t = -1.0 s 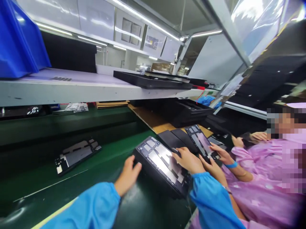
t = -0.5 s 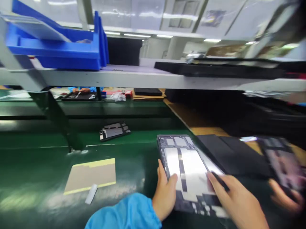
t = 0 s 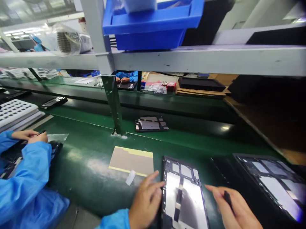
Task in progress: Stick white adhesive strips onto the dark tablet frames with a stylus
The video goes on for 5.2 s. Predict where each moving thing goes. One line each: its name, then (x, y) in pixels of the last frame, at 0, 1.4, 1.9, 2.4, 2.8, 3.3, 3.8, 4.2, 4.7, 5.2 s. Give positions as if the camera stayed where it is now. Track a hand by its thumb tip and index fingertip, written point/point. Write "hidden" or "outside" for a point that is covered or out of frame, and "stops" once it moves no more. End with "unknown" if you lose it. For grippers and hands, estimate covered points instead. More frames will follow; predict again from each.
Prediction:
dark tablet frame: (184, 198) (177, 178) (183, 193) (185, 188) (185, 188) (185, 188) (181, 185) stops
black stylus tool: hidden (134, 144) (200, 220) (203, 221) (203, 222) (203, 227) (158, 155) (136, 144) (135, 144) (219, 226)
left hand: (155, 187)/(159, 177) (126, 163)/(128, 157) outside/(173, 218) (181, 228)/(178, 211) (181, 228)/(178, 211) (181, 228)/(178, 211) (155, 188)/(157, 181) (126, 165)/(132, 161) (126, 165)/(131, 160) (178, 219)/(175, 199)

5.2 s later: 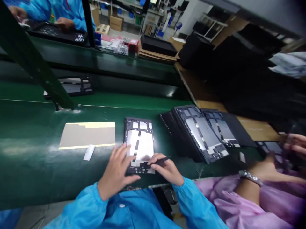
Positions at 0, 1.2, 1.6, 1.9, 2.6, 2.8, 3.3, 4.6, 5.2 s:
black stylus tool: (159, 162) (160, 168) (159, 170) (161, 171) (164, 165) (139, 157) (125, 168) (136, 169) (137, 175)
small white backing slip: (89, 153) (89, 153) (89, 153) (89, 153) (89, 153) (89, 153) (106, 170) (116, 169) (115, 171)
left hand: (133, 169)/(131, 156) (143, 172)/(144, 161) (143, 172)/(144, 161) (143, 172)/(144, 161) (107, 162)/(107, 155) (89, 153)/(83, 150) (110, 171)/(109, 168) (112, 166)/(116, 163) (112, 167)/(114, 169)
right hand: (151, 164)/(151, 162) (152, 173)/(151, 172) (152, 174)/(149, 174) (152, 175)/(151, 174) (153, 165)/(152, 166) (131, 161)/(130, 160) (117, 170)/(111, 171) (125, 170)/(122, 170) (126, 176)/(120, 175)

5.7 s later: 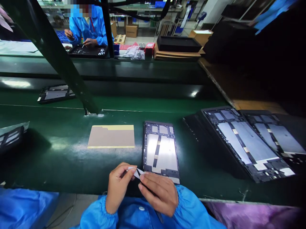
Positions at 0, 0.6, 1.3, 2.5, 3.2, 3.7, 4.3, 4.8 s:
dark tablet frame: (160, 150) (160, 150) (160, 150) (160, 150) (160, 150) (161, 148) (163, 137) (163, 137)
black stylus tool: (146, 183) (163, 192) (157, 197) (155, 194) (164, 193) (197, 191) (196, 185) (193, 185)
small white backing slip: (137, 172) (141, 178) (137, 177) (137, 177) (136, 172) (123, 167) stops
left hand: (135, 168)/(137, 171) (136, 170)/(140, 168) (134, 168)/(138, 171) (134, 168)/(138, 168) (130, 166)/(133, 161) (158, 178)/(156, 173) (166, 165)/(165, 165) (166, 165)/(165, 165)
right hand: (143, 188)/(138, 191) (152, 186)/(149, 183) (148, 190)/(143, 186) (146, 189)/(141, 186) (152, 186)/(149, 184) (187, 185)/(187, 184) (185, 176)/(183, 173) (181, 175)/(180, 174)

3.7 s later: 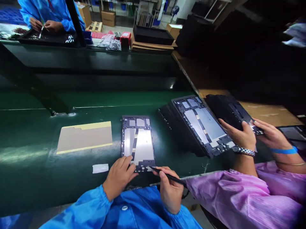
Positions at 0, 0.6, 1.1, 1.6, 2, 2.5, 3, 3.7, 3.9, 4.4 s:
dark tablet frame: (137, 142) (139, 131) (139, 131) (139, 131) (139, 130) (139, 130) (139, 131) (139, 131) (137, 129) (125, 85)
black stylus tool: (168, 176) (167, 171) (165, 171) (165, 171) (165, 172) (165, 172) (165, 171) (160, 141) (154, 133) hidden
left hand: (136, 172)/(134, 167) (143, 158)/(142, 157) (143, 158)/(142, 157) (143, 158)/(142, 158) (143, 158)/(142, 157) (144, 157)/(142, 157) (143, 159)/(147, 158) (126, 155)/(122, 142) (122, 129)/(122, 121) (128, 75)/(127, 75)
right hand: (161, 172)/(161, 172) (159, 164)/(157, 163) (155, 164)/(155, 164) (156, 166)/(154, 163) (156, 165)/(155, 164) (155, 164)/(155, 164) (155, 164)/(154, 164) (163, 146)/(157, 143) (151, 131)/(150, 136) (124, 103)/(123, 99)

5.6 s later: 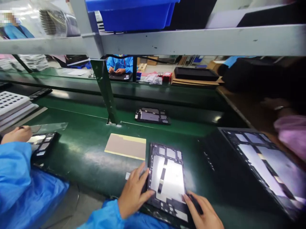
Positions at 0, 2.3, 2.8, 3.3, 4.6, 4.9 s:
dark tablet frame: (167, 181) (167, 167) stops
white sheet of small adhesive strips: (179, 27) (179, 27) (179, 27) (159, 143) (157, 174) (155, 175)
left hand: (149, 187)/(149, 171) (120, 142)/(121, 138) unknown

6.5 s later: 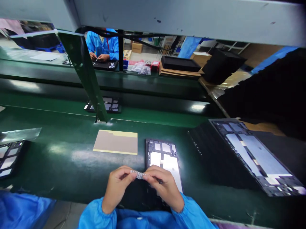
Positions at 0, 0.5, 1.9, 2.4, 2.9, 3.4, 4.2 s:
dark tablet frame: (164, 167) (164, 167) (164, 167) (165, 159) (163, 147) stops
black stylus tool: hidden (158, 161) (164, 155) (182, 176) (176, 167) (175, 167) (169, 178)
white sheet of small adhesive strips: (139, 174) (122, 176) (118, 168) stops
left hand: (136, 172)/(135, 178) (122, 172)/(124, 166) (124, 161)/(124, 156) (155, 184)/(158, 178) (155, 172)/(154, 165) (156, 171)/(155, 165) (153, 170)/(155, 165)
right hand: (144, 175)/(141, 179) (146, 159)/(141, 161) (156, 159)/(155, 155) (177, 177)/(177, 174) (170, 171)/(170, 169) (168, 171)/(168, 169) (164, 178)/(162, 179)

